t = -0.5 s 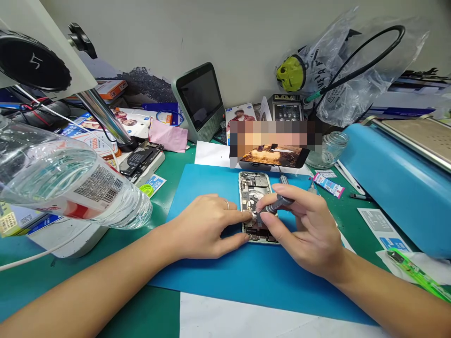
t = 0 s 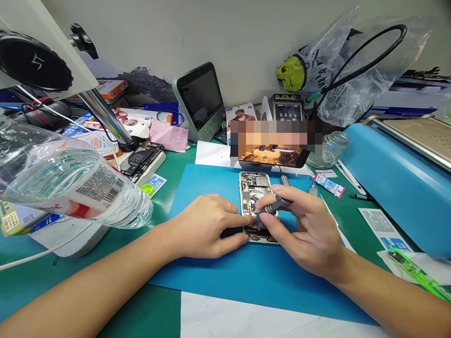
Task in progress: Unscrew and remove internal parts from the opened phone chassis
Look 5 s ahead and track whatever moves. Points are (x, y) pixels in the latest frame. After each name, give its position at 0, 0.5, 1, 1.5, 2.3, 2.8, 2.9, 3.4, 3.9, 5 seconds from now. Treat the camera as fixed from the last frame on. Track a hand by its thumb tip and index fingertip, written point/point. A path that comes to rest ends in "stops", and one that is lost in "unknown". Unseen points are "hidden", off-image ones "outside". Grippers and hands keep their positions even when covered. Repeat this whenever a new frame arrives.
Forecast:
dark gray precision screwdriver: (273, 207) (273, 210) (272, 210) (273, 209) (274, 209) (274, 209) (276, 207) (273, 210) (269, 211) (260, 211)
left hand: (248, 236)/(252, 228) (247, 235)/(252, 228) (247, 234)/(250, 228) (246, 234)/(251, 228) (246, 235)/(252, 227) (247, 232)/(251, 227) (247, 231)/(249, 226) (235, 221)/(236, 223) (239, 226)/(237, 230) (247, 221)/(249, 214)
right hand: (265, 215)/(272, 187) (265, 218)/(270, 192) (264, 217)/(265, 194) (266, 217)/(271, 188) (266, 217)/(272, 190) (267, 217)/(275, 190) (267, 216)/(277, 188) (266, 219)/(274, 191) (263, 220)/(269, 194) (258, 219)/(260, 194)

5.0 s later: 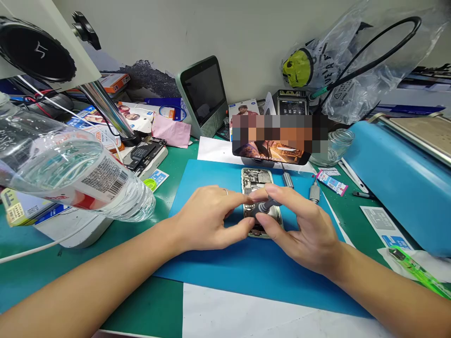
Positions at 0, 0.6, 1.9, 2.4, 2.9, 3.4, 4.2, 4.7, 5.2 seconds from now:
left hand: (250, 216)/(252, 209) (261, 223)/(260, 208) (273, 260)/(254, 206) (262, 243)/(242, 214) (251, 232)/(247, 216) (253, 232)/(247, 217) (245, 225)/(248, 219) (232, 221)/(246, 217) (235, 220)/(250, 217)
right hand: (261, 214)/(265, 188) (259, 216)/(262, 195) (271, 215)/(260, 195) (260, 218)/(264, 192) (265, 214)/(278, 184) (264, 216)/(272, 187) (266, 213)/(267, 187) (263, 215)/(271, 186) (262, 215)/(278, 182)

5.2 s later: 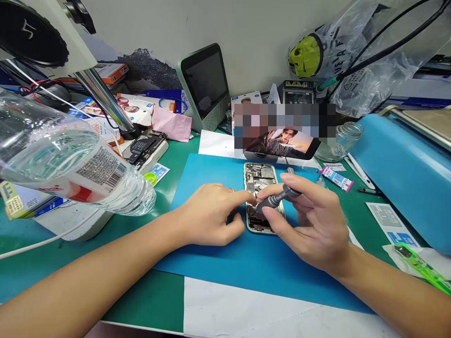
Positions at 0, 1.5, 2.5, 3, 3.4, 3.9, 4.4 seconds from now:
dark gray precision screwdriver: (276, 199) (281, 198) (288, 192) (284, 190) (280, 192) (282, 192) (285, 192)
left hand: (238, 216)/(253, 212) (252, 213)/(249, 215) (226, 179)/(226, 182) (234, 184)/(236, 188) (245, 206)/(249, 207) (250, 212)/(251, 212) (254, 217)/(256, 215)
right hand: (266, 211)/(285, 176) (269, 210)/(298, 176) (276, 201)/(315, 171) (272, 197)/(289, 165) (267, 201)/(282, 168) (269, 200)/(286, 167) (271, 200)/(296, 167)

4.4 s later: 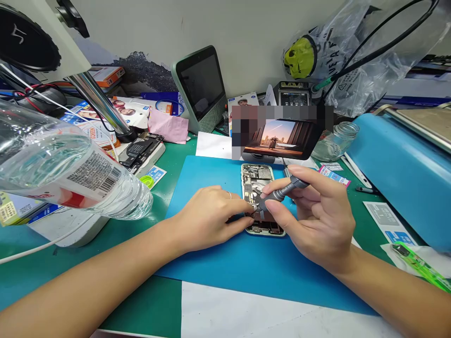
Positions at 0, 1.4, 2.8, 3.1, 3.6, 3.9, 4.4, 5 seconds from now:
dark gray precision screwdriver: (280, 193) (287, 189) (281, 184) (285, 185) (287, 184) (286, 184) (285, 186) (298, 185)
small silver metal cover plate: (249, 212) (249, 212) hidden hidden (251, 211) (252, 210) (250, 211) (211, 163)
left hand: (251, 218)/(254, 216) (220, 177)/(222, 181) (252, 216)/(254, 209) (254, 222)/(259, 208) (252, 215)/(252, 208) (250, 217)/(252, 211) (250, 216)/(251, 211) (210, 167)/(212, 165)
right hand: (268, 202)/(291, 168) (274, 197)/(300, 164) (270, 192)/(282, 160) (272, 194)/(290, 159) (274, 194)/(293, 159) (273, 193)/(292, 160) (273, 193)/(294, 160) (283, 191)/(315, 157)

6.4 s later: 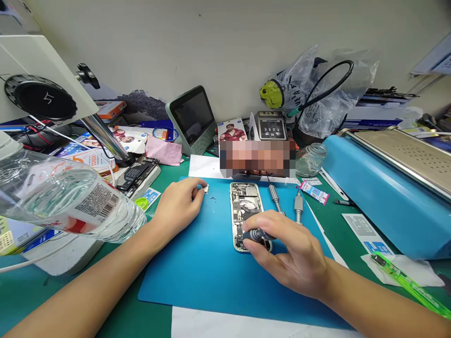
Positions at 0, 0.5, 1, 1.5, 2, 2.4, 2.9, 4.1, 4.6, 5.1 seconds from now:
dark gray precision screwdriver: (256, 235) (256, 236) (255, 234) (256, 233) (284, 219) (290, 213) (292, 197) (284, 197) stops
silver precision screwdriver with cross-marked cap: (298, 206) (298, 206) (298, 206) (298, 206) (298, 206) (298, 206) (298, 206) (298, 206) (317, 220) (267, 269)
left hand: (203, 189)/(207, 187) (202, 188)/(206, 187) (203, 188)/(206, 188) (201, 189)/(205, 189) (208, 191)/(212, 188) (239, 241)/(240, 230) (235, 232)/(237, 232) (238, 241)/(241, 244) (239, 243)/(244, 246) (255, 267)/(267, 241)
right hand: (250, 241)/(255, 222) (249, 242)/(251, 224) (249, 241)/(253, 223) (249, 241)/(253, 222) (268, 227)/(292, 195) (278, 222)/(298, 192) (282, 207)/(299, 176) (297, 195)/(288, 196) (296, 205)/(290, 209) (261, 251)/(248, 237)

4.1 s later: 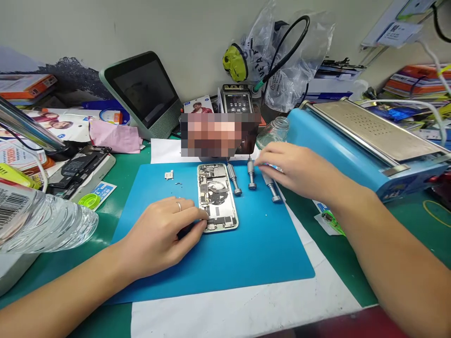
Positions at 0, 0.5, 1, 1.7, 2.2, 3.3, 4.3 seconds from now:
silver precision screwdriver with cross-marked cap: (271, 186) (272, 187) (202, 246) (196, 276) (191, 262) (223, 162) (234, 169)
left hand: (203, 220)/(208, 223) (204, 222)/(210, 224) (209, 243)/(220, 215) (210, 272)/(220, 257) (215, 259)/(215, 249) (198, 220)/(208, 225) (200, 217)/(207, 225)
right hand: (261, 167)/(254, 170) (261, 177)/(257, 182) (220, 226)/(209, 214) (202, 265)/(222, 277) (205, 264)/(201, 249) (248, 173)/(258, 147) (246, 181)/(267, 170)

